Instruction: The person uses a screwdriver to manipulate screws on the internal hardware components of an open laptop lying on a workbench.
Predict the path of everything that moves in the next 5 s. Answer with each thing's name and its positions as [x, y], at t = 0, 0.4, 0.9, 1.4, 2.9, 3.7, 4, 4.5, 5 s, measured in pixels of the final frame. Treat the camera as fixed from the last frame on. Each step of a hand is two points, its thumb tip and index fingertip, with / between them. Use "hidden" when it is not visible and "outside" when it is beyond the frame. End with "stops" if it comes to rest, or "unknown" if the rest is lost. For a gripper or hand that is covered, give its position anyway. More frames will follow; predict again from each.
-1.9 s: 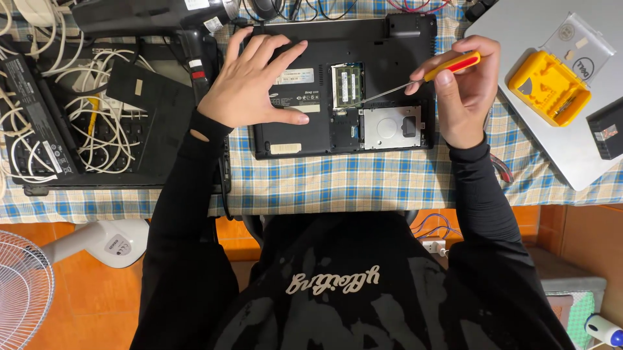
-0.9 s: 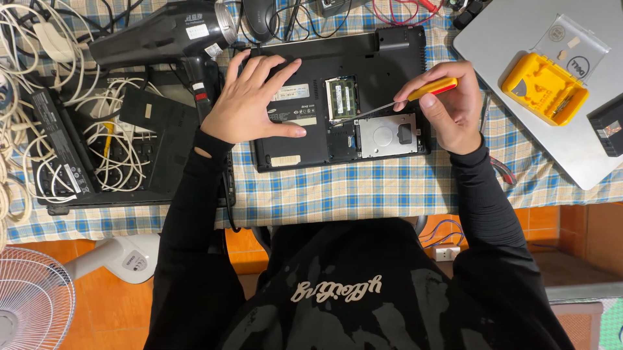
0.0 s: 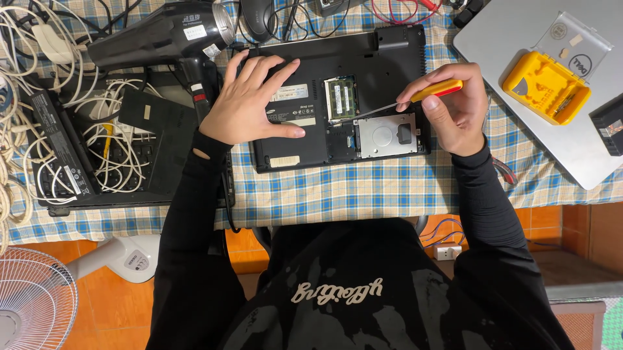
yellow and red screwdriver: [407, 100] [439, 70] [442, 60] [451, 58] [382, 18] [389, 7] [390, 6] [388, 7] [382, 13]
right hand: [428, 98]/[436, 82] [462, 55]/[475, 34] [469, 41]/[481, 21] [482, 41]/[496, 20] outside outside outside outside outside

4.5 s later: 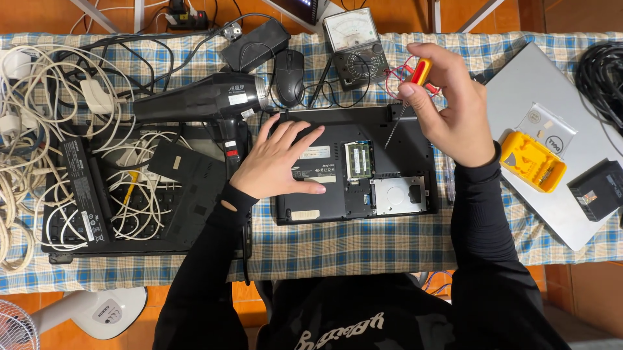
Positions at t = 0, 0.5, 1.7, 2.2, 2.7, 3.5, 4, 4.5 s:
yellow and red screwdriver: [407, 102] [399, 104] [378, 116] [397, 119] [436, 139] [421, 137] [430, 133] [437, 130]
right hand: [403, 86]/[420, 55] [398, 86]/[415, 79] [369, 101]/[376, 68] [396, 100]/[413, 63] [449, 119]/[479, 90] [427, 122]/[452, 81] [438, 116]/[464, 76] [445, 113]/[471, 83]

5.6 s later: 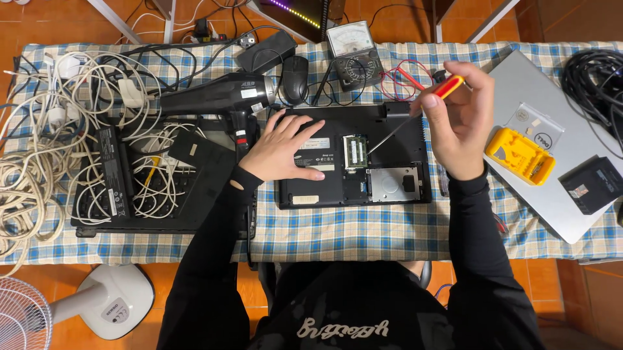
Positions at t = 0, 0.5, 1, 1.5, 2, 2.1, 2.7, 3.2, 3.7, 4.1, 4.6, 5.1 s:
yellow and red screwdriver: [417, 113] [420, 125] [417, 126] [418, 125] [419, 125] [419, 125] [419, 123] [410, 129] [393, 140] [389, 141] [383, 146] [372, 160]
right hand: [426, 96]/[449, 73] [438, 109]/[459, 92] [432, 113]/[453, 96] [432, 113]/[453, 95] [433, 113]/[454, 94] [433, 112]/[454, 94] [434, 110]/[456, 92] [418, 119]/[440, 101] [397, 131]/[416, 112] [394, 132]/[412, 114] [386, 139]/[400, 116] [371, 159]/[383, 137]

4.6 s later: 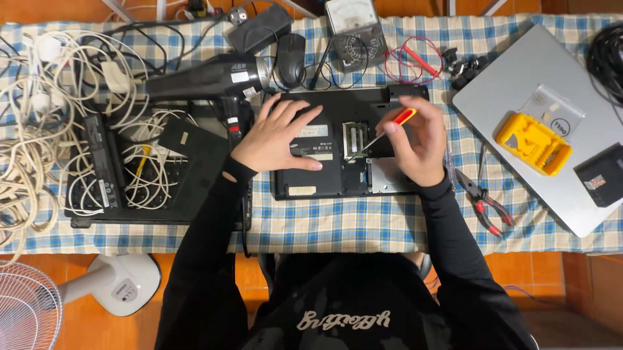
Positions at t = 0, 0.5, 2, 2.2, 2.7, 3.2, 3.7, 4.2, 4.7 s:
yellow and red screwdriver: [384, 134] [372, 150] [368, 149] [366, 150] [367, 150] [368, 148] [373, 148] [369, 149] [367, 150]
right hand: [387, 126]/[403, 101] [371, 149]/[383, 125] [366, 153]/[369, 132] [360, 154]/[367, 135] [362, 154]/[366, 136] [365, 150]/[367, 132] [367, 150]/[370, 132] [363, 151]/[366, 135] [366, 153]/[366, 136]

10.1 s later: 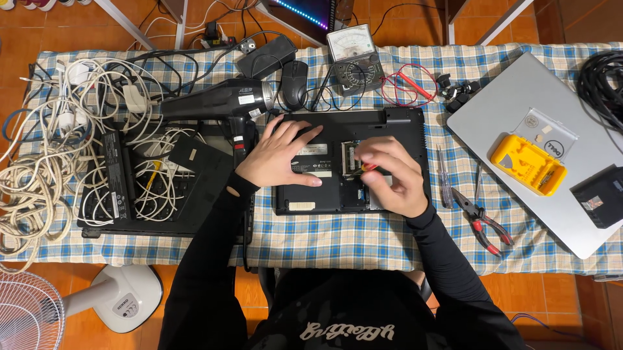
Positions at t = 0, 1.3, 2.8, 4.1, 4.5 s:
yellow and red screwdriver: [363, 168] [361, 172] [376, 150] stops
right hand: [363, 173]/[364, 159] [359, 178]/[363, 164] [380, 148]/[388, 122] [385, 142]/[390, 115] [375, 147]/[386, 126]

